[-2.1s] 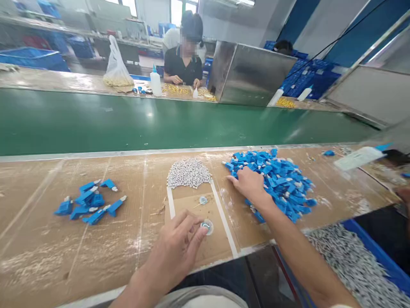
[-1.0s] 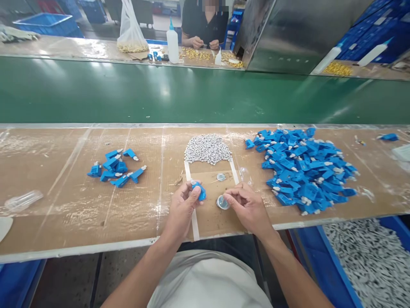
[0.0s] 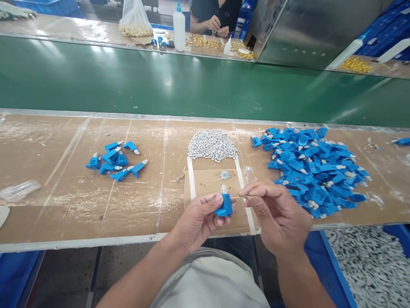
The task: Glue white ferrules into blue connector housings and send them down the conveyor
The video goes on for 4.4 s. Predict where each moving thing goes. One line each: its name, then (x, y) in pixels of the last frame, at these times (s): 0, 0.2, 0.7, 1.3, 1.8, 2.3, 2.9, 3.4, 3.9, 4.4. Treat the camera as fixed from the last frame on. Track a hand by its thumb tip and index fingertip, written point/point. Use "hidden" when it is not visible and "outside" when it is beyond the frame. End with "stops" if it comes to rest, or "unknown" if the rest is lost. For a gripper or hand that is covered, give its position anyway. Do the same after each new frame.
blue connector housing: (224, 204) (223, 205) (223, 206) (211, 205) (197, 200) (198, 201) (207, 194) stops
small white ferrule: hidden hidden hidden hidden hidden hidden (221, 188) (224, 191) (216, 192) (213, 191)
left hand: (224, 195)/(234, 203) (224, 196)/(234, 203) (224, 197)/(231, 205) (211, 198)/(220, 202) (195, 193)/(204, 195) (196, 193)/(207, 196) (205, 186)/(219, 189) (203, 186)/(215, 191) (204, 191)/(217, 192) (207, 190)/(217, 192)
right hand: (252, 197)/(249, 199) (250, 197)/(246, 199) (241, 199)/(239, 200) (239, 199)/(236, 200) (222, 161)/(220, 164) (219, 162)/(218, 164) (221, 189)/(219, 186) (225, 193)/(223, 191) (219, 194)/(217, 197) (215, 191)/(212, 194)

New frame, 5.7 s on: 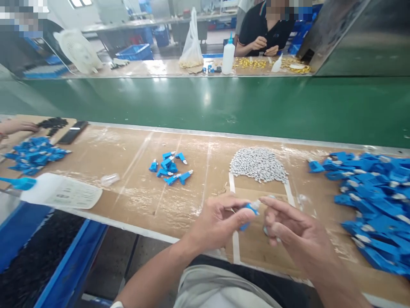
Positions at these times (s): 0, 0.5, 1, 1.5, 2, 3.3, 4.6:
blue connector housing: (315, 167) (315, 167) (293, 183) (258, 208) (253, 213) (279, 234) (253, 223)
thin glue applicator stick: hidden hidden hidden hidden (279, 224) (299, 227) (281, 192)
left hand: (251, 205)/(257, 208) (219, 180)/(220, 173) (286, 225)/(281, 199) (269, 208)/(272, 204) (260, 209)/(261, 202) (284, 225)/(297, 237) (256, 215)/(265, 220)
right hand: (275, 224)/(266, 203) (329, 169)/(327, 161) unknown

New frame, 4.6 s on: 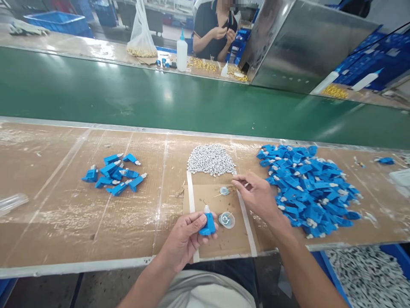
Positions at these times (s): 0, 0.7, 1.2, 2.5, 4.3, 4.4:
blue connector housing: (208, 223) (199, 228) (204, 231) (212, 255) (81, 190) (81, 190)
small white ferrule: hidden hidden (225, 189) (233, 226) hidden hidden
left hand: (208, 216)/(217, 218) (205, 216)/(216, 218) (207, 205)/(219, 211) (225, 222)/(235, 232) unknown
right hand: (235, 183)/(232, 182) (211, 176)/(212, 181) (227, 187)/(227, 195) (243, 226)/(233, 233) (270, 163)/(267, 157) (263, 161)/(263, 155)

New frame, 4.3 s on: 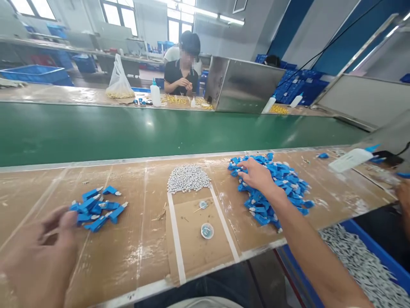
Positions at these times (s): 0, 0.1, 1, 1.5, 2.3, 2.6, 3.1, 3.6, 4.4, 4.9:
blue connector housing: hidden hidden (196, 224) (183, 229) (183, 228) (183, 230) (197, 235) (209, 243) (206, 243) (189, 237)
right hand: (238, 175)/(236, 170) (234, 174)/(234, 169) (219, 228)/(215, 208) (211, 228)/(208, 230) (214, 228)/(213, 228) (213, 229)/(211, 233) (225, 218)/(223, 221) (229, 228)/(225, 227) (220, 231)/(216, 231) (219, 223)/(219, 227)

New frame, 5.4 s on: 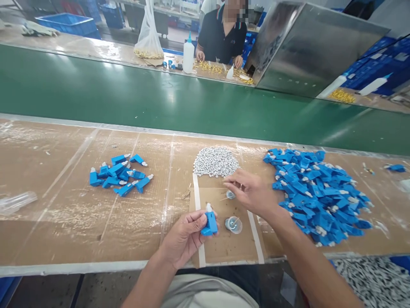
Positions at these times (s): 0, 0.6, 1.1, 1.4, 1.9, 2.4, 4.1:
blue connector housing: (209, 222) (209, 225) (217, 215) (226, 221) (222, 219) (231, 226) hidden
small white ferrule: hidden hidden (227, 200) (232, 210) (227, 210) hidden hidden
left hand: (208, 217)/(217, 217) (208, 217)/(218, 220) (214, 208)/(225, 209) (224, 213)/(235, 214) (225, 213)/(234, 216) (232, 218)/(248, 228) (133, 186)/(114, 166)
right hand: (229, 184)/(226, 186) (210, 176)/(210, 181) (231, 196)/(229, 203) (236, 207)/(234, 214) (231, 209)/(230, 217) (241, 216)/(231, 205) (262, 156)/(264, 150)

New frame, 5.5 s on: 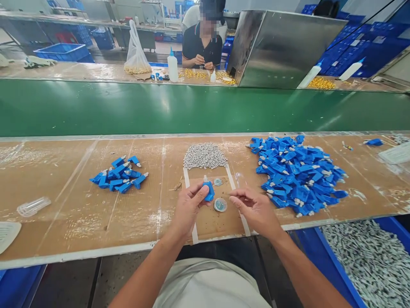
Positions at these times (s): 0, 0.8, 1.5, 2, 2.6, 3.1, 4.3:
blue connector housing: (208, 191) (202, 195) (215, 204) (217, 207) (214, 207) (203, 204) hidden
thin glue applicator stick: hidden (222, 202) (231, 195) (225, 198) (221, 199) (224, 201) hidden
left hand: (211, 186)/(215, 187) (205, 188)/(209, 189) (214, 195)/(225, 202) (216, 198)/(224, 209) (215, 199)/(220, 211) (202, 197)/(210, 200) unknown
right hand: (231, 197)/(229, 196) (222, 200)/(218, 199) (243, 189)/(242, 190) (235, 196)/(233, 195) (230, 198)/(228, 198) (229, 198)/(228, 201) unknown

